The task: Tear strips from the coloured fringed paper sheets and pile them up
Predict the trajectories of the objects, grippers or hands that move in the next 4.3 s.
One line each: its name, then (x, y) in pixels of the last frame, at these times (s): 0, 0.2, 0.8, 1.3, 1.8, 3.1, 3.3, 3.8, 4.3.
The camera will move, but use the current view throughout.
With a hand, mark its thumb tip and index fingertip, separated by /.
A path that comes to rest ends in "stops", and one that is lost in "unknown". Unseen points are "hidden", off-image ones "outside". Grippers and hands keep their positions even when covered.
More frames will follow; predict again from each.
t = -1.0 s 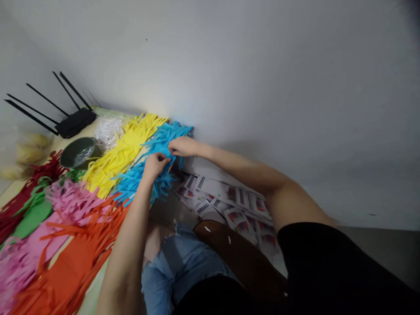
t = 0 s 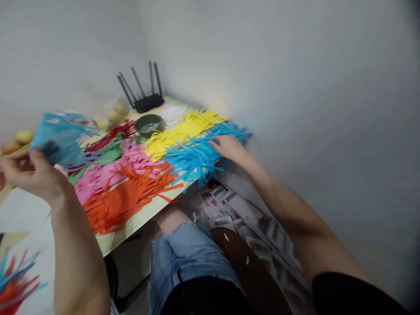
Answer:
blue fringed paper sheet: (58, 140) (94, 168) (110, 207) (108, 224) (105, 228) (113, 224) (111, 227) (107, 230) (116, 225)
left hand: (51, 141)/(59, 150) (83, 196)/(82, 198) (97, 229)/(104, 221) (75, 247)/(80, 242) (71, 259)/(76, 256) (88, 246)/(84, 243) (84, 251)/(76, 253) (76, 254)/(80, 257) (94, 244)/(94, 246)
right hand: (208, 143)/(207, 143) (143, 185)/(134, 165) (107, 214)/(103, 218) (129, 207)/(111, 217) (112, 219)/(116, 220) (122, 217)/(117, 217) (119, 223)/(121, 218) (119, 225)/(116, 230) (123, 221)/(124, 220)

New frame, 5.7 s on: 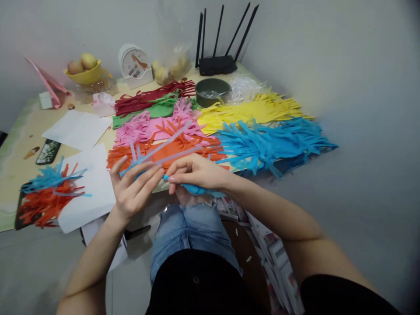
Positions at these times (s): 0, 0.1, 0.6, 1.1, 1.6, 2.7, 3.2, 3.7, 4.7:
blue fringed paper sheet: (167, 178) (164, 173) (145, 155) (157, 179) (166, 170) (156, 185) (159, 179) (156, 189) hidden
left hand: (156, 180)/(163, 175) (155, 174)/(162, 169) (142, 144)/(145, 149) (143, 144)/(142, 148) (155, 137)/(153, 140) (144, 162)/(143, 164) (145, 166)/(141, 166) (135, 170)/(137, 172) unknown
right hand: (166, 182)/(167, 186) (163, 177)/(162, 178) (156, 141)/(152, 143) (204, 85)/(208, 83) (189, 82)/(187, 82) (143, 159)/(145, 159) (143, 164)/(144, 163) (138, 168)/(135, 174) (156, 91)/(155, 91)

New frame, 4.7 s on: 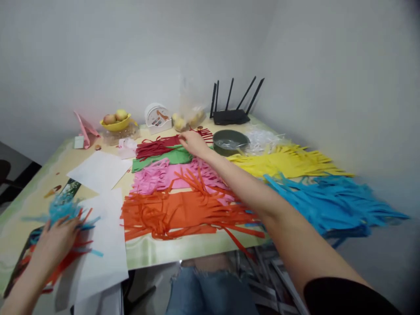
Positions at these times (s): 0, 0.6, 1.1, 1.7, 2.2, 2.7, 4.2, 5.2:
dark red fringed paper sheet: (167, 143) (167, 143) (176, 140) (176, 140) (161, 129) (64, 102) (185, 255) (184, 250)
right hand: (180, 143)/(178, 141) (187, 137)/(188, 136) (179, 146)/(180, 141) (180, 141)/(179, 138) (174, 137)/(177, 134) unknown

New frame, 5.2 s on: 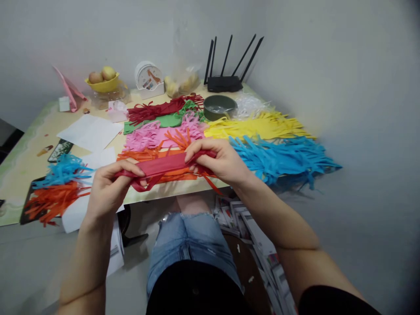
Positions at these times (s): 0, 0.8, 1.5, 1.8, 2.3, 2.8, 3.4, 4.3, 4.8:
dark red fringed paper sheet: (163, 165) (163, 170) (167, 164) (164, 168) (170, 175) (174, 177) (168, 163) (173, 160) (175, 158)
left hand: (138, 174)/(141, 176) (144, 172)/(143, 168) (150, 175)/(148, 170) (148, 173)/(148, 169) (152, 184)/(153, 186) (163, 179)/(166, 180) (163, 164)/(168, 160) unknown
right hand: (190, 160)/(186, 163) (184, 163)/(180, 162) (183, 163)/(180, 161) (183, 167)/(178, 163) (192, 174)/(186, 178) (188, 183)/(178, 179) (171, 168)/(167, 168) (207, 101)/(211, 99) (215, 97)/(214, 97)

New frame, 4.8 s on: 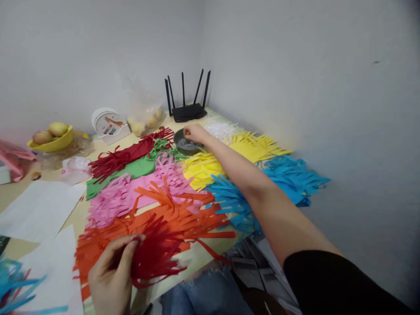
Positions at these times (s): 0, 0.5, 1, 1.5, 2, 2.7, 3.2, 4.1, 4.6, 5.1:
dark red fringed paper sheet: (154, 249) (150, 250) (147, 291) (153, 299) (157, 288) (153, 284) (153, 282) outside (20, 266) (20, 266)
left hand: (133, 243)/(131, 240) (136, 263)/(136, 258) outside/(129, 314) outside outside outside outside outside outside outside
right hand: (185, 137)/(184, 137) (143, 266)/(141, 261) outside/(129, 312) outside outside/(131, 314) outside outside outside/(118, 310) outside/(140, 313) outside/(146, 307)

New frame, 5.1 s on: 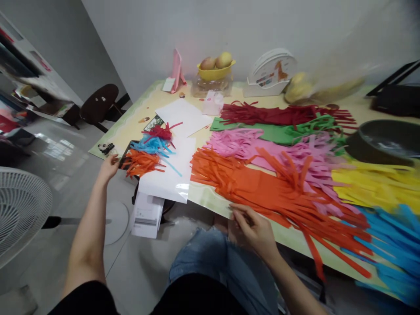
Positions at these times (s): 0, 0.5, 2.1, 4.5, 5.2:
black smartphone: (127, 155) (128, 154) hidden (153, 131) hidden
left hand: (123, 163)/(119, 155) (131, 166)/(119, 152) unknown
right hand: (233, 212)/(229, 208) (234, 213)/(229, 211) (235, 212)/(227, 212) (280, 114)/(286, 108) (291, 107)/(288, 108)

